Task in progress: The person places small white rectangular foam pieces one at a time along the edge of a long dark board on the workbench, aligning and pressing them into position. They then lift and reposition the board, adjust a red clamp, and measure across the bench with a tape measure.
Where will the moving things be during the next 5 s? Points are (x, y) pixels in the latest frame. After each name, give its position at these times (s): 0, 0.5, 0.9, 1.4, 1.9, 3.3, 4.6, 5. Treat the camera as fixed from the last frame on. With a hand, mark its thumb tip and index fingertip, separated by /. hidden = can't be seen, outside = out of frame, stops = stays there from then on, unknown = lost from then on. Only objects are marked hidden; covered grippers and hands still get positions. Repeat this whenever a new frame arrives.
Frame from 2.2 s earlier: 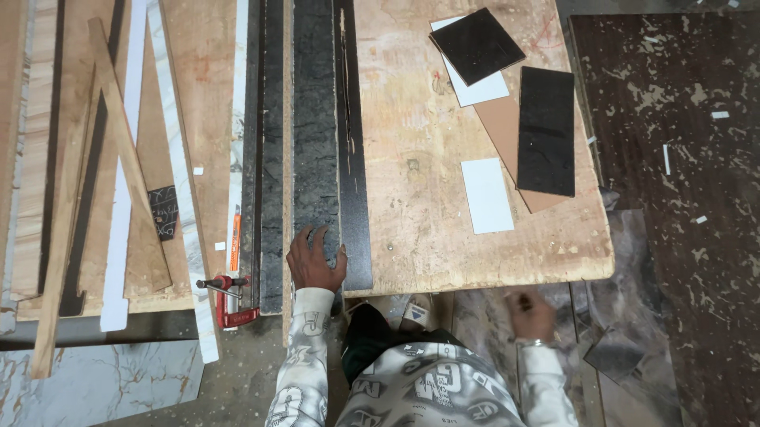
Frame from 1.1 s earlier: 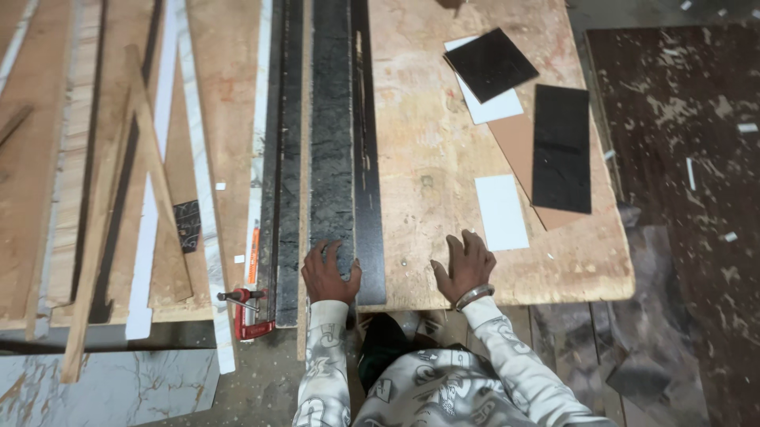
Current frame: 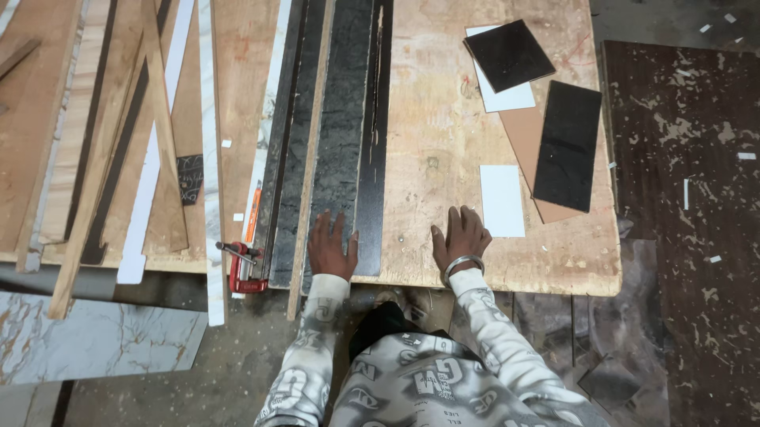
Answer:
wide dark grey stone-pattern board: (341, 142) (340, 136) (343, 101) (343, 100) (345, 96) (343, 126) (337, 177) (322, 158)
left hand: (354, 231)/(341, 210) (357, 247)/(347, 221) (366, 241)/(364, 219) (377, 245)/(382, 218) (377, 246)/(381, 220) (379, 239)/(379, 216) (350, 340)/(355, 301) (357, 341)/(356, 314)
right hand: (432, 227)/(453, 203) (389, 234)/(419, 202) (373, 246)/(382, 216) (378, 245)/(391, 214) (379, 246)/(391, 216) (378, 240)/(394, 212) (355, 226)/(351, 193) (354, 236)/(340, 175)

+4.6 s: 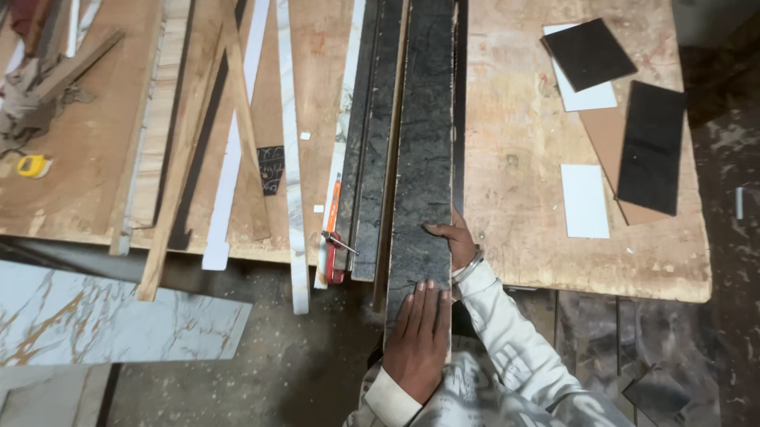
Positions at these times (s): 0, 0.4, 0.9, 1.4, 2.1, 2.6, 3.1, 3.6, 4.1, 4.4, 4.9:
wide dark grey stone-pattern board: (424, 172) (424, 151) (248, 181) (229, 171) (164, 157) stops
thin wooden strip with marble face: (393, 148) (393, 148) (393, 148) (393, 148) (393, 148) (403, 157) (357, 151) (257, 153) (261, 137) (275, 131) (273, 143)
white marble-pattern strip: (293, 160) (293, 160) (294, 152) (295, 146) (220, 153) stops
left hand: (435, 335)/(442, 296) (448, 335)/(447, 308) (278, 314)/(275, 291) (272, 308)/(237, 266) (384, 346)/(388, 321) (410, 298)/(413, 305) (359, 332)/(367, 335) (265, 282)/(230, 277) (291, 257)/(270, 251) (324, 270)/(323, 276) (311, 280)/(318, 289)
right hand: (430, 222)/(424, 189) (444, 231)/(431, 170) (271, 206)/(260, 167) (287, 220)/(324, 188) (427, 235)/(430, 224) (409, 268)/(404, 265) (336, 208)/(338, 187) (403, 224)/(412, 208) (367, 259)/(391, 220) (360, 261)/(386, 222) (359, 261)/(385, 221)

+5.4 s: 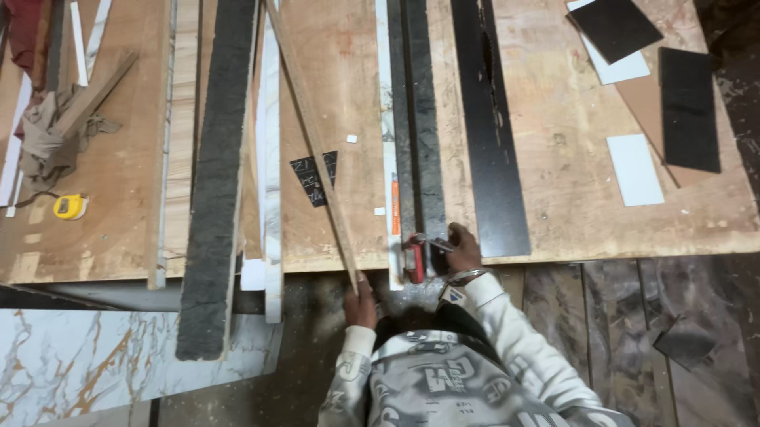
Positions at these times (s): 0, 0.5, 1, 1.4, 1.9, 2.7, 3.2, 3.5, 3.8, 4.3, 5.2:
thin wooden strip with marble face: (313, 142) (352, 138) (350, 154) (285, 168) (174, 182) (186, 183) stops
narrow dark grey stone-pattern board: (426, 136) (425, 123) (449, 125) (405, 162) (231, 165) stops
long glossy black board: (488, 128) (488, 128) (488, 128) (488, 128) (488, 128) (488, 128) (488, 128) (488, 128) (486, 139) (502, 138) (521, 117)
left hand: (361, 263)/(372, 286) (385, 266)/(388, 277) (392, 288)/(388, 297) (341, 303)/(341, 307) (256, 294)/(213, 285) (292, 272)/(270, 252) (377, 322)/(369, 324) (484, 287)/(470, 268) (505, 243)/(464, 224) (503, 225)/(497, 215) (514, 246)/(505, 217)
right hand: (432, 232)/(442, 211) (425, 232)/(440, 225) (436, 213)/(449, 197) (400, 262)/(399, 253) (292, 249)/(303, 219) (523, 258)/(542, 251) (506, 260)/(495, 260) (504, 244)/(522, 226) (501, 237)/(506, 219) (534, 233)/(519, 223) (535, 248)/(526, 239)

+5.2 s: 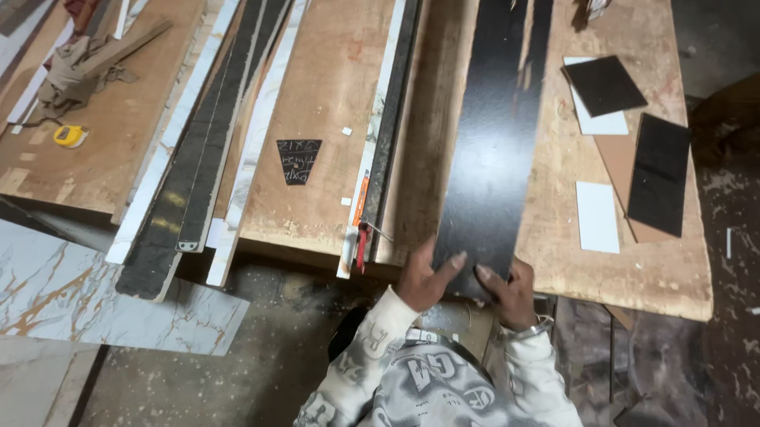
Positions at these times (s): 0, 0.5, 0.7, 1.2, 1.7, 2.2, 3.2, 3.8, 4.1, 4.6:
long glossy black board: (494, 142) (468, 167) (488, 157) (197, 130) (175, 82) stops
red C-clamp: (362, 248) (362, 248) (362, 248) (362, 248) (370, 252) (368, 243) (369, 274) (379, 272) (364, 253) (376, 267)
left hand: (459, 256)/(458, 229) (453, 273)/(445, 263) (445, 258)/(446, 247) (180, 227)/(139, 228) (386, 294)/(386, 256) (376, 302)/(386, 287) (381, 306)/(385, 297) (383, 311)/(389, 294) (392, 297)/(396, 292) (392, 296)/(394, 277)
right hand: (482, 266)/(477, 256) (480, 283)/(472, 271) (477, 276)/(475, 273) (361, 220)/(372, 194) (430, 239)/(439, 226) (394, 252)/(386, 241) (369, 297)/(366, 289) (399, 249)/(410, 236) (383, 248)/(377, 244) (371, 255)/(374, 234)

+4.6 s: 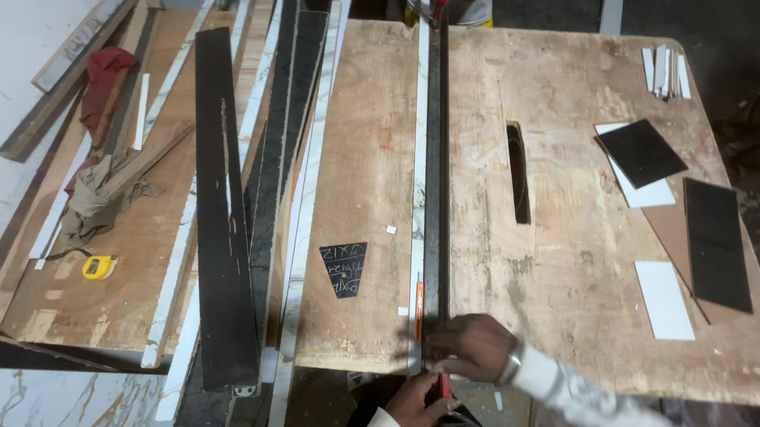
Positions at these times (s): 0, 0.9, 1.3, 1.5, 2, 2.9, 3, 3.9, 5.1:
red C-clamp: (443, 382) (420, 409) (295, 290) (242, 240) (215, 236) stops
white marble-pattern strip: (419, 190) (419, 190) (419, 190) (419, 190) (412, 226) (392, 214) (384, 213) (145, 241) (145, 241)
orange utility knife: (419, 307) (419, 307) (419, 307) (419, 307) (419, 307) (419, 307) (419, 307) (419, 307) (265, 279)
long dark metal fence bar: (433, 190) (433, 190) (433, 190) (433, 190) (434, 222) (436, 211) (436, 214) (436, 214) (437, 226)
left hand: (455, 398)/(448, 370) (421, 406)/outside (318, 299)/(308, 296) (263, 265)/(254, 259) (428, 341)/(405, 307) (360, 321)/(363, 318) (350, 318)/(352, 315) (259, 289)/(243, 280) (278, 278)/(253, 275)
right hand: (436, 370)/(433, 340) (469, 370)/(462, 347) (458, 289)/(474, 224) (437, 286)/(443, 220) (434, 369)/(450, 332) (426, 352)/(445, 344) (436, 285)/(445, 263) (416, 271)/(428, 227) (436, 350)/(452, 312)

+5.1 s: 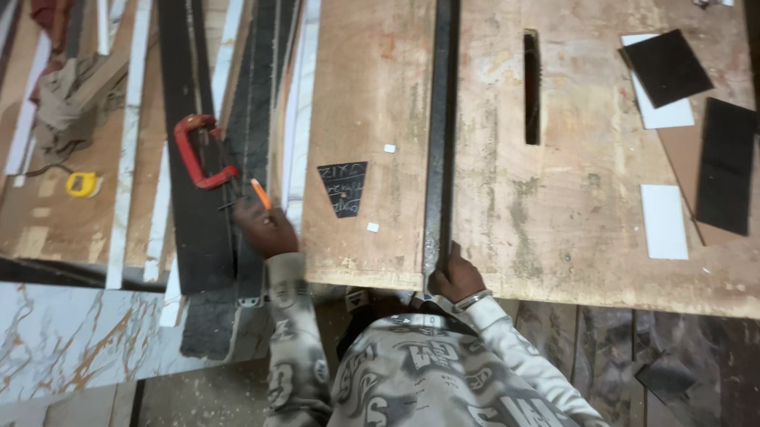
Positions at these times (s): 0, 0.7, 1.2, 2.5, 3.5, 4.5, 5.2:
long glossy black board: (196, 142) (183, 154) (190, 110) (191, 116) stops
red C-clamp: (205, 153) (207, 148) (206, 166) (215, 184) stops
orange utility knife: (261, 196) (311, 213) stops
long dark metal fence bar: (441, 148) (444, 150) (442, 128) (442, 128) (442, 128) (415, 143) (425, 133)
yellow tape measure: (82, 184) (82, 184) (82, 184) (77, 191) (554, 232) (618, 137) (613, 188)
left hand: (275, 199)/(248, 195) (245, 185)/(221, 158) (250, 186)/(241, 178) (94, 178)/(55, 175) (487, 218)/(484, 228) (414, 308)/(387, 276) (431, 314)/(394, 273)
right hand: (434, 271)/(451, 236) (445, 281)/(460, 258) (464, 292)/(475, 273) (419, 305)/(418, 292) (534, 238)/(527, 223) (584, 141)/(598, 148) (586, 188)/(590, 157)

